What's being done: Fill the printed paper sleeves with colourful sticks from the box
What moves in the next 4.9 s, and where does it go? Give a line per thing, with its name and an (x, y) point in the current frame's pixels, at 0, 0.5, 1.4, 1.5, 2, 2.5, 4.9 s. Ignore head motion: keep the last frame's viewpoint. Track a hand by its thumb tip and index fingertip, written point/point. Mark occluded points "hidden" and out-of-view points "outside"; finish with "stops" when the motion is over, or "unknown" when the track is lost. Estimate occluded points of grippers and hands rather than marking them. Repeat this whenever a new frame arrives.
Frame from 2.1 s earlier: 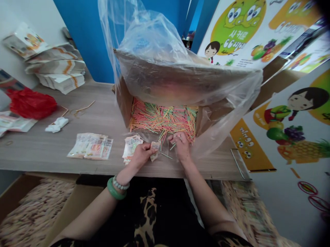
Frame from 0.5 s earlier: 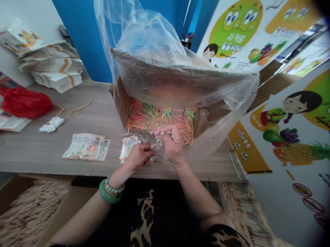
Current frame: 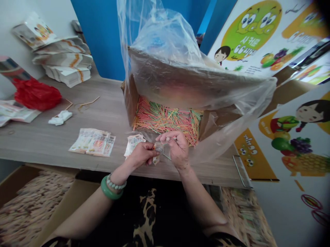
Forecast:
printed paper sleeve: (157, 152) (155, 151) (136, 148) (127, 150) (104, 143) hidden hidden
bunch of colourful sticks: (165, 141) (158, 145) hidden hidden hidden hidden hidden
left hand: (161, 153)/(154, 157) (161, 151)/(155, 156) (139, 144)/(141, 148) (132, 143)/(134, 147) (110, 137)/(107, 132) (154, 151)/(157, 152) (173, 137)/(174, 127)
right hand: (168, 138)/(165, 139) (160, 139)/(158, 143) (149, 153)/(150, 155) (150, 154)/(149, 155) (170, 158)/(169, 158) (186, 141)/(182, 141) (169, 138)/(166, 135)

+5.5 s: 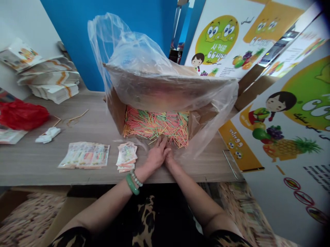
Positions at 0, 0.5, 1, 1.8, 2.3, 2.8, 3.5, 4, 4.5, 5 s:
printed paper sleeve: (127, 153) (127, 153) (127, 153) (142, 151) (142, 152) (143, 153) (148, 158) (145, 155) (151, 144) (148, 147)
bunch of colourful sticks: hidden (162, 141) (158, 147) (151, 145) (162, 146) (165, 144) (154, 144) (151, 147) hidden hidden
left hand: (167, 147)/(165, 138) (156, 146)/(156, 136) (126, 150)/(119, 151) (142, 145)/(145, 145) (147, 146)/(145, 149) (147, 152)/(139, 156) (152, 157)/(145, 161) (150, 154)/(144, 159) (154, 138)/(156, 140) (150, 143)/(152, 145)

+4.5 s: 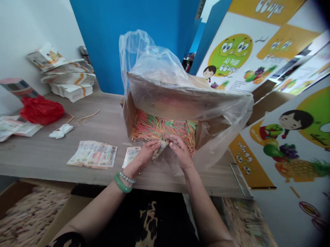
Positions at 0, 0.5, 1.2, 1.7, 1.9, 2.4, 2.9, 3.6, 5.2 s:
printed paper sleeve: (160, 149) (157, 152) (101, 157) (103, 155) (98, 156) stops
printed paper sleeve: (132, 155) (132, 155) (132, 155) (131, 158) (134, 156) (148, 159) (153, 165) (148, 163) (160, 162)
bunch of colourful sticks: hidden hidden hidden hidden hidden hidden hidden (178, 138) (168, 148)
left hand: (164, 144)/(165, 145) (160, 148)/(161, 150) (103, 150)/(108, 146) (110, 151)/(112, 149) (131, 157)/(129, 152) (154, 158)/(153, 157) (159, 165)/(159, 166) (155, 162)/(154, 165) (163, 164)/(165, 162)
right hand: (167, 144)/(167, 138) (157, 152)/(160, 152) (134, 160)/(137, 159) (140, 159)/(139, 160) (140, 156)/(139, 162) (189, 148)/(190, 144) (187, 144)/(186, 142) (179, 136)/(177, 136) (167, 152)/(163, 151)

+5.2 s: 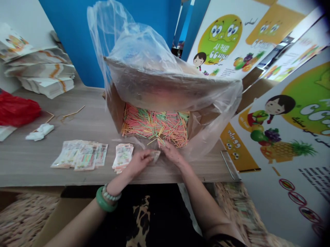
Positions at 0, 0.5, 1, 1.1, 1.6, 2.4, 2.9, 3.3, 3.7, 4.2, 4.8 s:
printed paper sleeve: (152, 156) (161, 146) (165, 150) (156, 143) (148, 151) (149, 157) (148, 147) (145, 149) (89, 155) (86, 155) (86, 156)
printed paper sleeve: (123, 154) (123, 154) (123, 154) (123, 154) (123, 154) (123, 154) (123, 154) (123, 154) (123, 154) (122, 154) (132, 151)
left hand: (155, 158)/(158, 156) (164, 142)/(163, 139) (164, 146)/(166, 144) (159, 142)/(159, 138) (153, 147)/(152, 146) (156, 154)/(148, 157) (149, 143)/(153, 145) (150, 146)/(151, 145) (99, 145)/(102, 146) (97, 149)/(100, 146) (140, 150)/(138, 149)

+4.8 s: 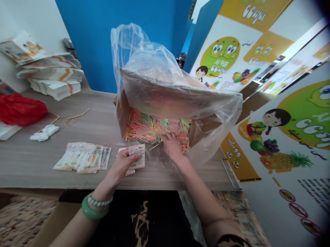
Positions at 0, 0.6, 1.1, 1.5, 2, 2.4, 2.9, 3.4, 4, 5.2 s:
printed paper sleeve: (136, 156) (142, 159) (159, 153) (153, 152) (152, 159) (151, 162) (153, 163) (153, 157) (166, 144) (110, 158)
left hand: (145, 155)/(142, 153) (148, 159)/(147, 157) (160, 154)/(161, 155) (156, 152)/(158, 150) (158, 156)/(155, 158) (158, 159)/(149, 164) (158, 160)/(152, 165) (157, 151)/(154, 161) (169, 138)/(168, 143) (114, 148)/(119, 150)
right hand: (162, 143)/(155, 140) (168, 128)/(165, 126) (158, 150)/(155, 149) (158, 152)/(156, 152) (158, 156)/(157, 156) (170, 140)/(168, 142) (160, 145)/(160, 148) (160, 146)/(156, 148) (173, 133)/(169, 131) (139, 163)/(137, 163)

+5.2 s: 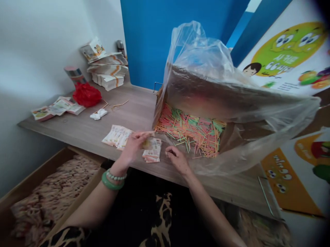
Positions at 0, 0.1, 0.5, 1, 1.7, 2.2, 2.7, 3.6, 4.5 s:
printed paper sleeve: (146, 141) (130, 139) (125, 139) (128, 140) stops
printed paper sleeve: (153, 148) (153, 148) (153, 147) (165, 144) (192, 168) (191, 167) (181, 162) (189, 156) hidden
left hand: (151, 134)/(153, 137) (135, 131)/(137, 132) (131, 133)/(131, 129) (167, 144)/(166, 144) (191, 169)/(185, 172) (190, 168)/(187, 170) (183, 163)/(180, 166) (191, 156)/(192, 158) unknown
right hand: (167, 153)/(165, 153) (162, 151)/(162, 150) (162, 149)/(160, 148) (184, 149)/(179, 147) (210, 148)/(206, 144) (205, 141)/(203, 140) unknown

